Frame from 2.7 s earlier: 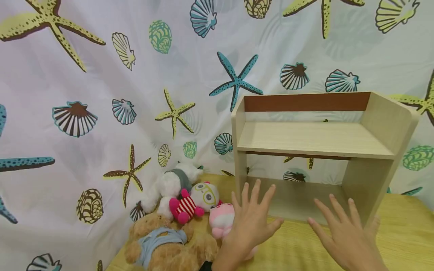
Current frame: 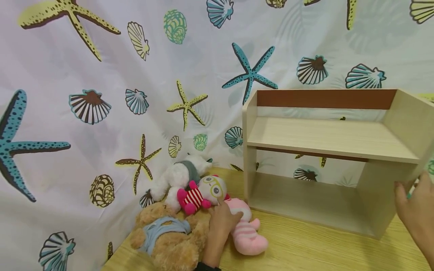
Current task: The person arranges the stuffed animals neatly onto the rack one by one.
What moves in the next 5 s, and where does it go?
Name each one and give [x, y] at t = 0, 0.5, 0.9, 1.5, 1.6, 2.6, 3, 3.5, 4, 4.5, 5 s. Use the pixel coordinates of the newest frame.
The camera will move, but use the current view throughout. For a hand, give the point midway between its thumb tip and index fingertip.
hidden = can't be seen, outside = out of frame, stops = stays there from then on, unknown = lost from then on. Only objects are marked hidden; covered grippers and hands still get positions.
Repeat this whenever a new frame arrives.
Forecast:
pink striped plush hippo: [244, 227] [246, 228] [243, 227] [248, 219] [250, 219] [262, 211] [266, 205] [270, 201] [273, 195] [274, 193] [276, 191]
left hand: [231, 201] [234, 202] [234, 201] [239, 198] [240, 198] [253, 196] [257, 193] [260, 189] [262, 186] [263, 185] [265, 182]
right hand: [401, 176] [399, 179] [398, 178] [399, 177] [399, 177] [402, 180] [400, 181] [401, 185] [400, 184] stops

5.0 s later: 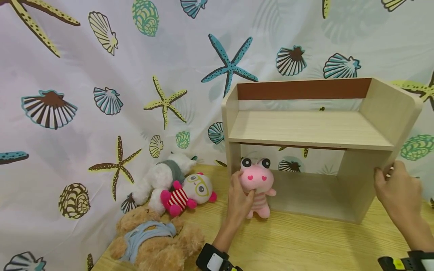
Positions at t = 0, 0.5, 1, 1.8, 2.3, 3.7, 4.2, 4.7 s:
pink striped plush hippo: [258, 187] [260, 185] [261, 182] [263, 178] [263, 176] [264, 171] stops
left hand: [249, 177] [250, 175] [252, 172] [255, 168] [255, 166] [255, 161] [255, 160] [258, 158]

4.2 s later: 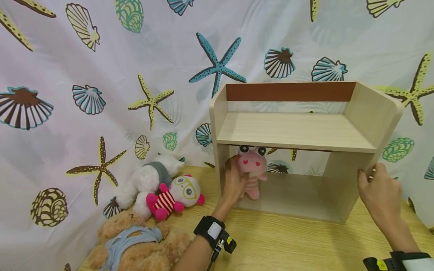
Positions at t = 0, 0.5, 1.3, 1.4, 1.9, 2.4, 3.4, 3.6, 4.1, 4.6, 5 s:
left hand: [244, 162] [247, 159] [249, 158] [248, 157] [248, 158] [248, 156] [245, 152] stops

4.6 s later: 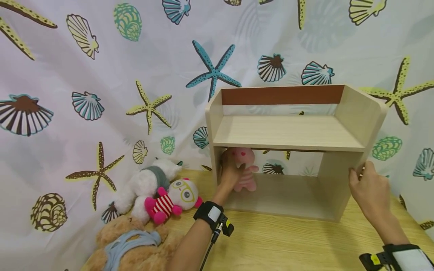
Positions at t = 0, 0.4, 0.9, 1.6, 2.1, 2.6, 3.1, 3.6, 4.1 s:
left hand: [240, 154] [241, 153] [241, 154] [240, 155] [239, 156] [237, 157] [231, 158] [226, 159] [219, 161]

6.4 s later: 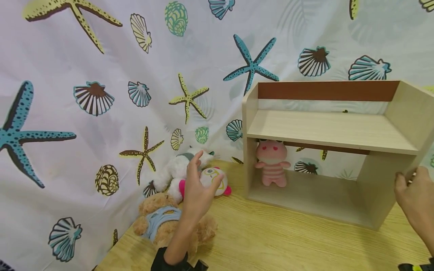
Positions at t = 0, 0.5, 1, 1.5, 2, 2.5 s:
left hand: [214, 161] [205, 166] [197, 170] [185, 175] [181, 179] [174, 180]
right hand: [397, 176] [398, 173] [397, 173] [398, 169] [397, 168] [402, 162]

